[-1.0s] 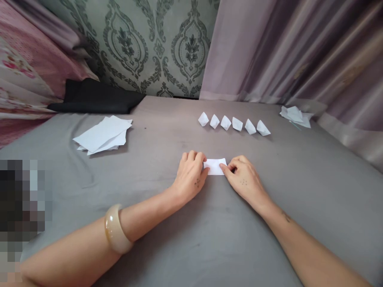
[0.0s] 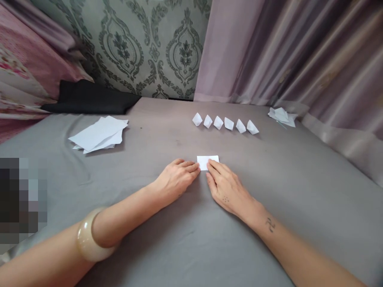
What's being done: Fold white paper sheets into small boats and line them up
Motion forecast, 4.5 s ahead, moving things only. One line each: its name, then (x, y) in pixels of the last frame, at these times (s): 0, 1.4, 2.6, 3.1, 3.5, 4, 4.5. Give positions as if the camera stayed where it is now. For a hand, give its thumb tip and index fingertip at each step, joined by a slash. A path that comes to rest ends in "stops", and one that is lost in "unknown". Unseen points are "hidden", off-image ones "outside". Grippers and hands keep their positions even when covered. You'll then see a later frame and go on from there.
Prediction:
folded white paper sheet: (208, 163) (209, 163) (209, 161) (200, 161) (200, 160) stops
left hand: (192, 177)/(201, 173) (199, 170)/(198, 163) (204, 163)/(201, 156) (187, 154)/(187, 158) (191, 170)/(196, 169) (194, 168)/(194, 172) (194, 166)/(192, 171)
right hand: (209, 175)/(205, 164) (216, 162)/(215, 152) (214, 170)/(205, 169) (216, 171)/(208, 172) (214, 173)/(205, 170) (210, 165)/(205, 168) (209, 161)/(210, 167)

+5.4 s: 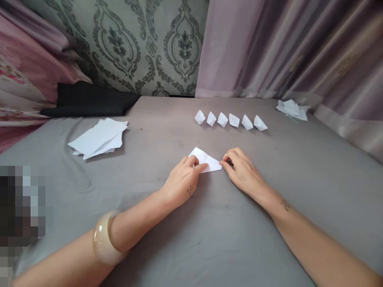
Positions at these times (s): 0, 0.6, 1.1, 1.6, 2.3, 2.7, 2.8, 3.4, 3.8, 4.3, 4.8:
left hand: (197, 172)/(208, 169) (194, 162)/(190, 152) (189, 166)/(192, 154) (193, 175)/(199, 170) (206, 171)/(207, 172) (204, 163)/(200, 166) (203, 162)/(199, 165) (202, 162)/(198, 164) (200, 159)/(197, 163) (232, 206)/(211, 173) (221, 193)/(202, 169)
right hand: (222, 162)/(222, 163) (202, 184)/(201, 169) (210, 173)/(200, 166) (215, 168)/(204, 166) (226, 174)/(211, 177) (229, 175)/(211, 177) (229, 175)/(212, 178) (213, 170)/(215, 175) (213, 171)/(203, 169) stops

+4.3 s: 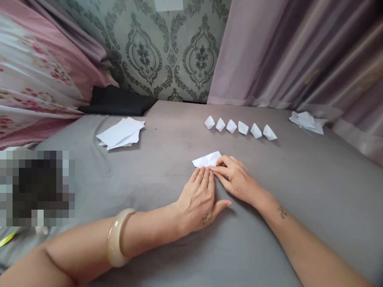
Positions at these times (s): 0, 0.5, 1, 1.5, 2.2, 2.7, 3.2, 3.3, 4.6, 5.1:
left hand: (232, 206)/(215, 174) (223, 193)/(207, 170) (199, 162)/(198, 161) (198, 158)/(200, 160) (204, 162)/(203, 157) (201, 159)/(205, 159) (206, 161)/(208, 161) (207, 160)/(209, 161) (204, 161)/(201, 154) (206, 159)/(203, 159)
right hand: (216, 173)/(206, 170) (215, 173)/(207, 170) (215, 171)/(208, 169) (214, 171)/(207, 169) (211, 165)/(212, 150) (213, 164)/(214, 159) (217, 160)/(212, 160) (217, 160)/(212, 161) (217, 160)/(214, 152) (217, 162)/(216, 159)

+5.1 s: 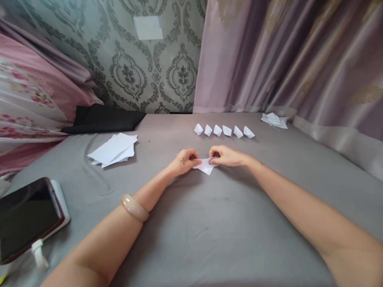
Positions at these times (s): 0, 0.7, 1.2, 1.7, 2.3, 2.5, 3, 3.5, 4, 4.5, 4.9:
folded white paper sheet: (205, 165) (209, 162) (208, 163) (208, 163) (209, 163) (209, 163) (211, 164) (209, 163) (209, 163) (210, 161) (214, 146)
left hand: (202, 161)/(199, 162) (208, 161)/(205, 163) (203, 165)/(200, 168) (199, 165)/(197, 168) (198, 161)/(195, 164) (198, 161)/(195, 165) (202, 165)/(208, 164) (199, 174)/(201, 177) (204, 165)/(199, 162) (206, 162)/(203, 162) (212, 150)/(210, 149)
right hand: (212, 163)/(210, 160) (215, 162)/(213, 165) (213, 166)/(213, 170) (217, 166)/(218, 171) (219, 165)/(222, 170) (218, 165)/(222, 171) (221, 165)/(218, 164) (216, 172)/(212, 172) (213, 167)/(214, 159) (214, 167)/(212, 164) (213, 155)/(215, 161)

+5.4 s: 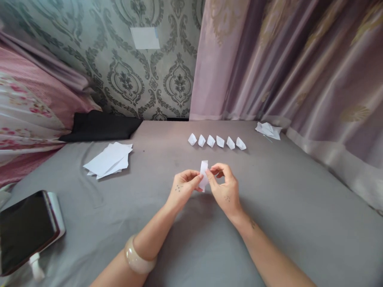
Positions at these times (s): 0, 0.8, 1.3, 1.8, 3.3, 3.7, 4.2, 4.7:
folded white paper sheet: (204, 175) (201, 175) (202, 175) (204, 176) (203, 190) (200, 191) (197, 192) (203, 191)
left hand: (205, 175)/(204, 177) (200, 170)/(203, 169) (202, 171)/(205, 169) (205, 174)/(207, 170) (202, 173)/(201, 177) (199, 173)/(200, 176) (197, 170)/(195, 178) (203, 172)/(202, 177)
right hand: (210, 172)/(212, 170) (207, 176)/(200, 168) (208, 174)/(201, 168) (207, 172)/(204, 172) (204, 175)/(202, 175) (206, 178)/(197, 173) (203, 185)/(192, 176) (204, 174)/(200, 177)

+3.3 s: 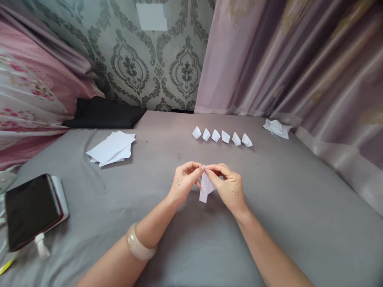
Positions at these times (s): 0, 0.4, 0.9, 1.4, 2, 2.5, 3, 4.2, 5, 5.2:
folded white paper sheet: (206, 185) (203, 186) (200, 186) (206, 186) (207, 188) (218, 190) (209, 166) (204, 170) stops
left hand: (206, 168)/(205, 172) (203, 168)/(203, 171) (201, 164)/(198, 172) (207, 167)/(205, 172) (206, 168)/(206, 173) (211, 181)/(220, 179) (210, 172)/(210, 174) (204, 164)/(205, 165) stops
right hand: (208, 170)/(206, 170) (210, 173)/(200, 168) (205, 180)/(195, 170) (208, 169)/(203, 172) (207, 171)/(204, 175) (212, 175)/(213, 177) (209, 168)/(209, 163) (206, 173)/(205, 161) (210, 171)/(205, 163) (211, 170)/(209, 167)

